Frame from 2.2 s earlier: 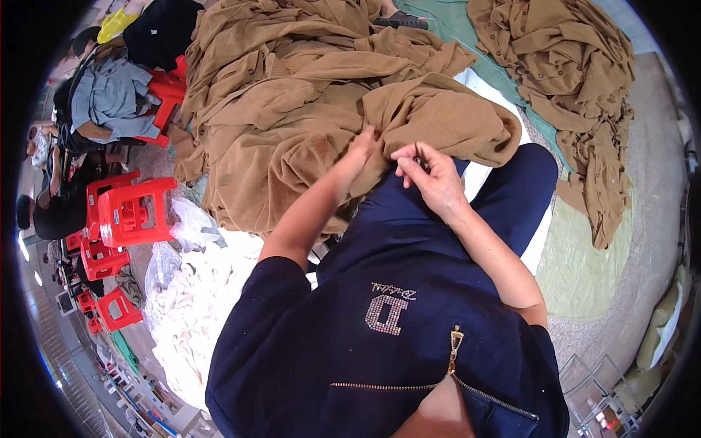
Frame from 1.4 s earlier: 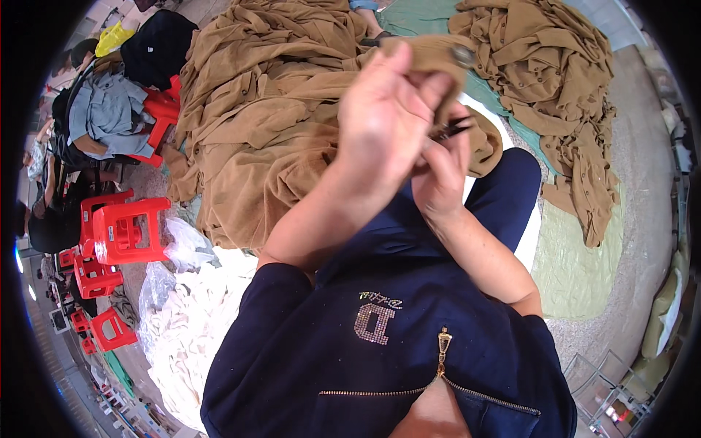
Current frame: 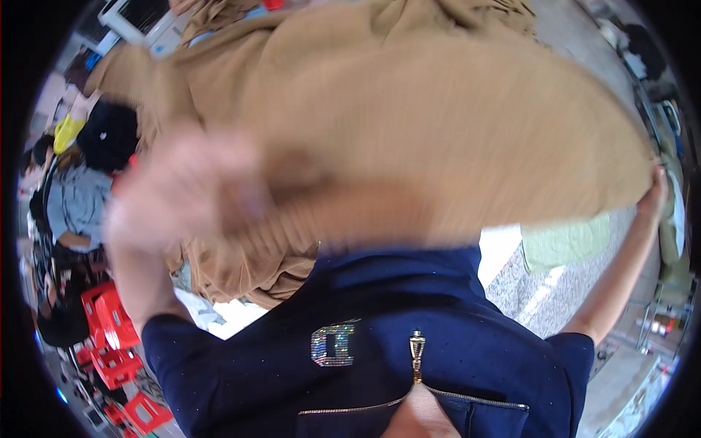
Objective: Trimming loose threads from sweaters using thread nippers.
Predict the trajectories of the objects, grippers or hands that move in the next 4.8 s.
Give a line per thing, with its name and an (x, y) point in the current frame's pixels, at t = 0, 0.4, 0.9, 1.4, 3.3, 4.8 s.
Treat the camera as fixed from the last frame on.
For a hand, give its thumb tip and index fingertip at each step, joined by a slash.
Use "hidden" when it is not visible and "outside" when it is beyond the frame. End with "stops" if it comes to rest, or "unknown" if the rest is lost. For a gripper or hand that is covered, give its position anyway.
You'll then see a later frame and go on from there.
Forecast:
brown knit cardigan: (405, 137) (409, 199) (400, 200) (401, 197) (398, 169) (391, 176)
black thread nippers: (658, 162) (520, 244) (512, 188) (520, 196) (433, 173) (470, 216)
left hand: (257, 205)/(284, 180) (293, 273)/(298, 274) (312, 153)/(311, 156) (275, 174)/(273, 177) (398, 181)/(386, 168) (352, 174)/(349, 179)
right hand: (655, 166)/(647, 156) (505, 247)/(506, 250) (499, 189)/(493, 177) (504, 193)/(508, 192) (414, 169)/(423, 163) (458, 181)/(454, 170)

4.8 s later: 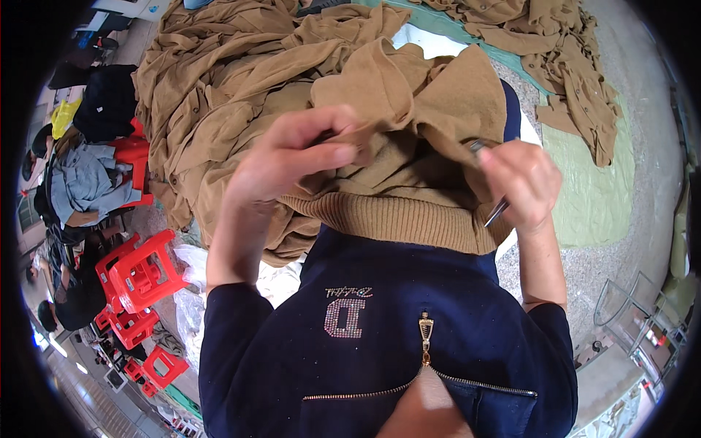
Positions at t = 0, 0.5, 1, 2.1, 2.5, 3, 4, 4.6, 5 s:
brown knit cardigan: (405, 153) (409, 152) (411, 142) (418, 139) (413, 124) (425, 129) (419, 120) (425, 118) (427, 109)
black thread nippers: (496, 211) (453, 171) (452, 149) (476, 104) (490, 132) (530, 125) (468, 139) stops
left hand: (355, 151)/(352, 154) (414, 157)/(412, 135) (409, 156)/(406, 131) (446, 98)/(433, 98) (383, 111)/(377, 106) (382, 111)/(378, 111) (434, 141)/(425, 112) (425, 140)/(424, 110) (420, 118)/(427, 107)
right hand: (488, 162)/(485, 152) (426, 155)/(429, 141) (422, 152)/(427, 130) (460, 100)/(467, 96) (489, 134)/(493, 126) (530, 125)/(524, 107) (437, 139)/(452, 122) (449, 131)/(462, 122) (447, 127)/(458, 120)

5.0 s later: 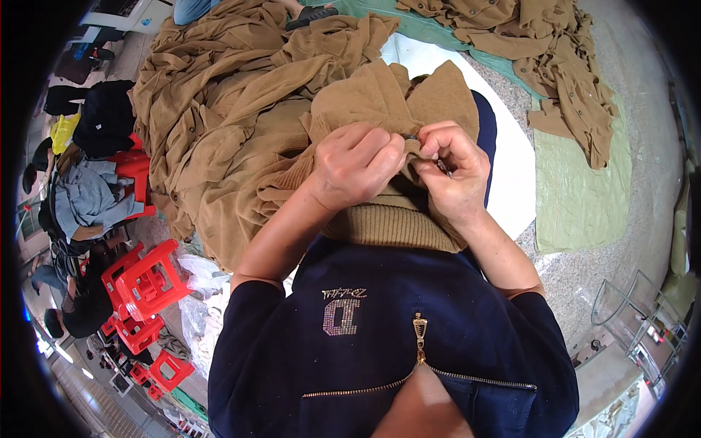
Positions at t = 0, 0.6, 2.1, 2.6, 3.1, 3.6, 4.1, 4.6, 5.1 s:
brown knit cardigan: (400, 142) (390, 145) (400, 153) (401, 155) (401, 155) (386, 181) (384, 160) (387, 154) (388, 149)
black thread nippers: (442, 166) hidden (465, 162) (455, 149) (514, 159) (442, 223) (441, 180) (445, 180) (450, 173)
left hand: (394, 150)/(398, 142) (397, 163)/(401, 144) (392, 150)/(395, 137) (358, 140)/(353, 132) (343, 162)/(333, 155) (420, 138)/(420, 145) (405, 175)/(403, 145) (399, 190)/(390, 161) (411, 186)/(389, 171)
right hand: (420, 157)/(429, 152) (446, 155)/(445, 139) (441, 181)/(452, 158) (444, 157)/(443, 137) (492, 144)/(497, 137) (426, 176)/(435, 171) (421, 165)/(422, 142) (419, 178)/(422, 166) (428, 176)/(431, 165)

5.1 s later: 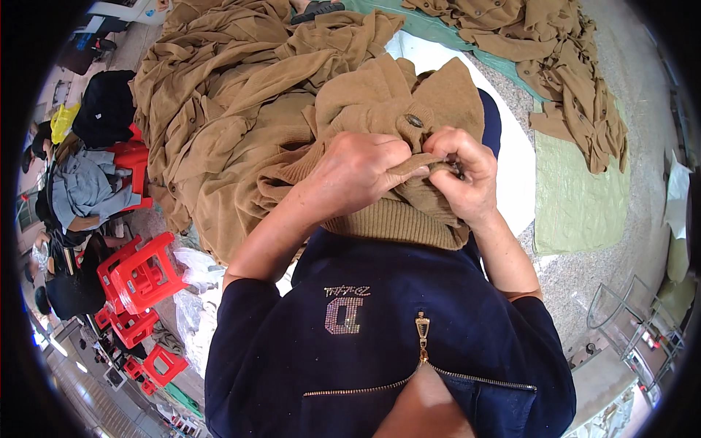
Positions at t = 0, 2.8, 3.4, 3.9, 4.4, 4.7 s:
brown knit cardigan: (394, 142) (271, 110) (412, 151) (420, 149) (409, 136) (434, 115)
black thread nippers: (456, 168) (362, 111) (430, 173) (458, 203) (533, 137) hidden
left hand: (417, 180)/(395, 164) (170, 40)/outside (340, 175)/(336, 163) (374, 221)/(368, 178) (456, 186)/(431, 167) (468, 18)/(479, 36)
right hand: (433, 170)/(438, 159) (328, 140)/(331, 111) (545, 148)/(547, 146) (467, 197)/(456, 178) (514, 114)/(511, 110) (439, 191)/(431, 178)

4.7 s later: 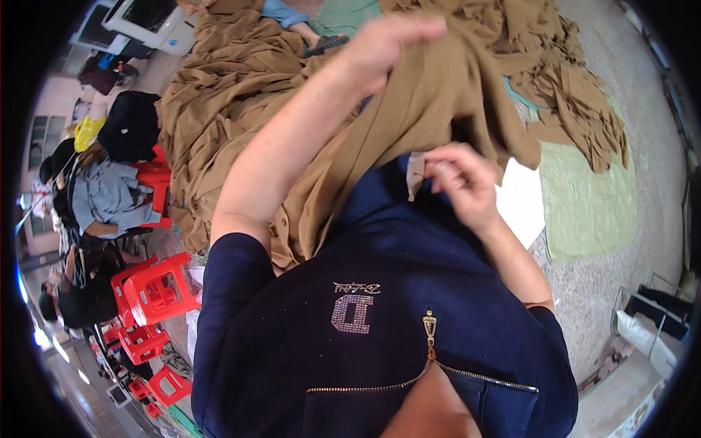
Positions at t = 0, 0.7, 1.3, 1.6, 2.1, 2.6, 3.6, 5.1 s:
brown knit cardigan: (422, 104) outside (384, 145) (416, 143) (419, 134) (419, 137) (424, 138) (423, 141)
black thread nippers: hidden hidden hidden (495, 200) (497, 185) (474, 172) hidden (471, 217)
right hand: (435, 169)/(427, 158) (580, 91)/(581, 68) (481, 132)/(485, 122) (489, 199)/(494, 192) (487, 180)/(481, 175) (472, 181)/(485, 173) (491, 178)/(495, 174) (469, 223)/(480, 215)

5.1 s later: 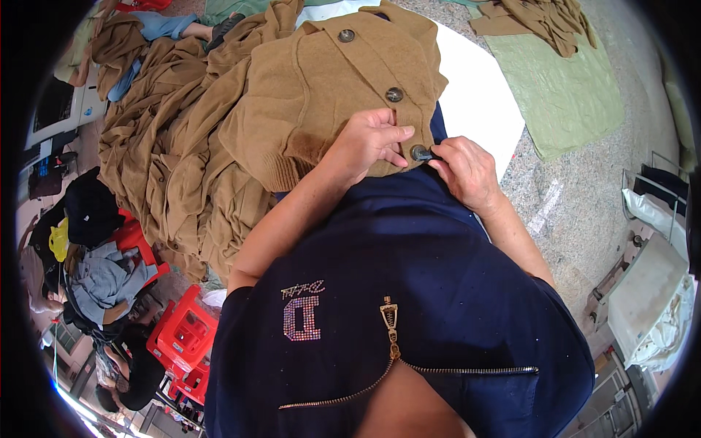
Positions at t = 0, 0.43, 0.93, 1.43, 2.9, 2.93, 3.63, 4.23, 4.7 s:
black thread nippers: (429, 157) (429, 153) (432, 116) (411, 102) (392, 32) (397, 32) (412, 26) (408, 28) (443, 20)
left hand: (411, 129)/(416, 130) (410, 126)/(415, 127) (395, 105)/(394, 103) (394, 106)/(393, 104) (250, 117)/(235, 113) (250, 115)/(236, 112) (282, 139)/(266, 141) (276, 136)/(265, 141) (231, 159)/(231, 158)
right hand: (431, 163)/(439, 151) (429, 158)/(438, 150) (430, 122)/(438, 111) (412, 110)/(419, 101) (385, 39)/(388, 24) (386, 35)/(392, 23) (396, 27)/(405, 17) (392, 29)/(398, 19) (423, 18)/(425, 10)

